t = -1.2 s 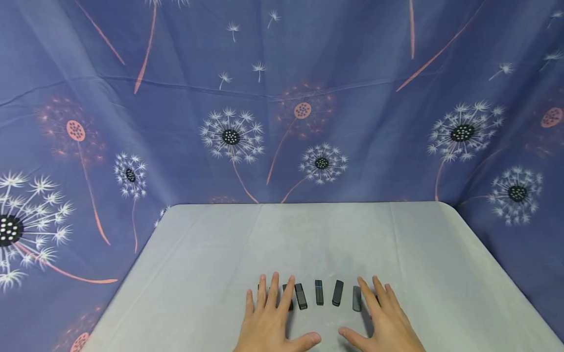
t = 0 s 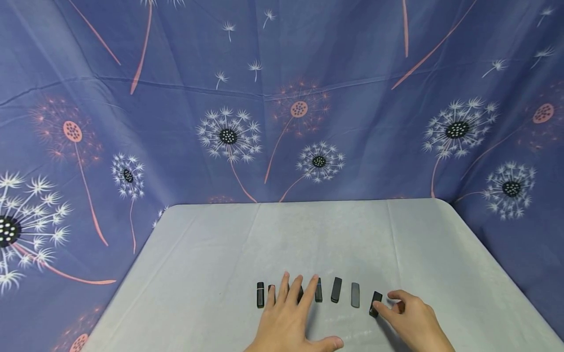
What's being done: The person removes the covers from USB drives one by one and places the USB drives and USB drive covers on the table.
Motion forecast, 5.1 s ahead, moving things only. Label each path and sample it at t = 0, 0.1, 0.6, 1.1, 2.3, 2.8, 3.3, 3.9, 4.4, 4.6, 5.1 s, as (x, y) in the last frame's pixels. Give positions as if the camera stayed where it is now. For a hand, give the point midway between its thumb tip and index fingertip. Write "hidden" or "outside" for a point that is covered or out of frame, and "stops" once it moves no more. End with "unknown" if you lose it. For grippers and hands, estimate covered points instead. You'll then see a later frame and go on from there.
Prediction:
black USB drive: (375, 306) (375, 306) (375, 304) (373, 304) (375, 302) (366, 296) (353, 283) (333, 283) (317, 291) (316, 292) (316, 297)
black USB cap: (378, 295) (378, 295) (378, 296) (378, 295) (369, 294) (358, 287) (347, 275) (324, 277) (306, 287) (305, 290) (304, 295)
left hand: (334, 307) (334, 308) (338, 310) (344, 318) (343, 324) (334, 308) (326, 300) (319, 290) (317, 288) (316, 290) (316, 298)
right hand: (387, 306) (387, 310) (382, 314) (380, 315) (381, 314) (373, 305) (359, 291) (337, 289) (318, 297) (316, 299) (310, 301)

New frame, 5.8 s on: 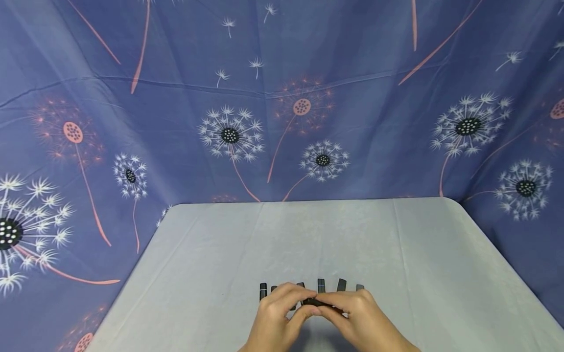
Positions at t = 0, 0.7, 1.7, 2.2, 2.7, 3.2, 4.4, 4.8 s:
black USB cap: (308, 301) (306, 303) (300, 302) (301, 302) (305, 304) (308, 306) (292, 291) (293, 291)
left hand: (325, 306) (323, 308) (317, 308) (317, 306) (322, 309) (325, 310) (305, 292) (303, 291)

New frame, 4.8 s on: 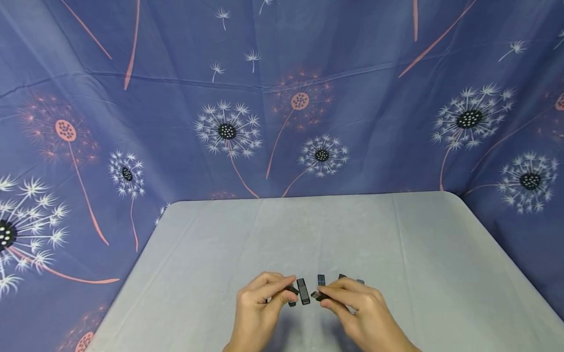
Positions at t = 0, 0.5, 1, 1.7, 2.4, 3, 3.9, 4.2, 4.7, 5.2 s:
black USB drive: (322, 296) (330, 294) (336, 280) (345, 259) (352, 236) (356, 231) (357, 243) (357, 248) stops
black USB cap: (293, 289) (299, 292) (299, 284) (304, 275) (316, 248) (331, 237) (338, 234) (340, 238) (342, 239) (347, 242)
left hand: (303, 289) (309, 296) (310, 289) (313, 277) (323, 249) (341, 236) (350, 232) (349, 236) (352, 237) (358, 241)
right hand: (324, 300) (333, 298) (342, 283) (352, 259) (359, 235) (364, 229) (366, 242) (365, 246) (365, 249) (367, 250)

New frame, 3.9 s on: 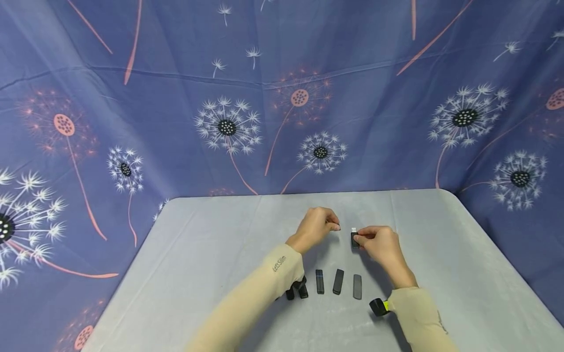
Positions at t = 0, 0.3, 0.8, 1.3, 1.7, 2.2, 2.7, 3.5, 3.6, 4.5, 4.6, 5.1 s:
black USB cap: (336, 229) (338, 233) (339, 234) (344, 237) stops
left hand: (347, 228) (347, 232) (349, 233) (355, 236) (357, 236) (357, 235) (357, 235) (351, 235) (350, 238) (323, 266) (321, 269) (315, 275)
right hand: (363, 238) (362, 241) (362, 244) (364, 246) (365, 245) (364, 246) (364, 245) (365, 249) (362, 249) (347, 275) (347, 278) (352, 275)

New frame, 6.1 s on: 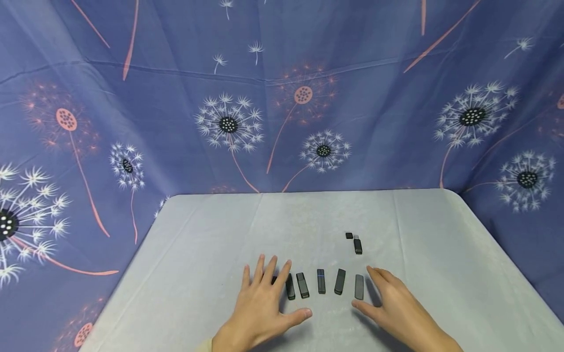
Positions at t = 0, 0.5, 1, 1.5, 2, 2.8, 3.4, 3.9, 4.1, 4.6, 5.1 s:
gray USB drive: (359, 288) (359, 288) (356, 288) (356, 286) (362, 282) (337, 280) (321, 288) (323, 291) stops
gray USB cap: (360, 278) (359, 278) (355, 277) (352, 277) (357, 274) (331, 273) (313, 284) (314, 288) stops
left hand: (305, 287) (310, 295) (314, 294) (315, 296) (315, 289) (322, 283) (324, 288) (325, 293) (323, 295) (323, 293) (324, 299)
right hand: (367, 287) (369, 292) (364, 291) (362, 291) (367, 289) (344, 287) (327, 294) (325, 299) (321, 296) (317, 296) (318, 302)

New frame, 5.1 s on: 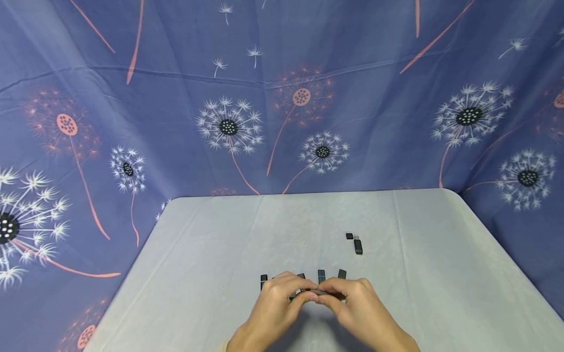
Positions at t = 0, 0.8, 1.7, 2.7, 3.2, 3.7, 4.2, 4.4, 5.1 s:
gray USB drive: (325, 293) (358, 281) (352, 255) (350, 225) (349, 225) (350, 227) (347, 237) (346, 241) (343, 244)
gray USB cap: (315, 290) hidden (297, 249) (323, 209) (324, 211) (329, 221) (329, 231) (330, 235) (335, 238)
right hand: (318, 301) (353, 288) (358, 257) (356, 223) (354, 225) (356, 229) (354, 238) (353, 240) (351, 245)

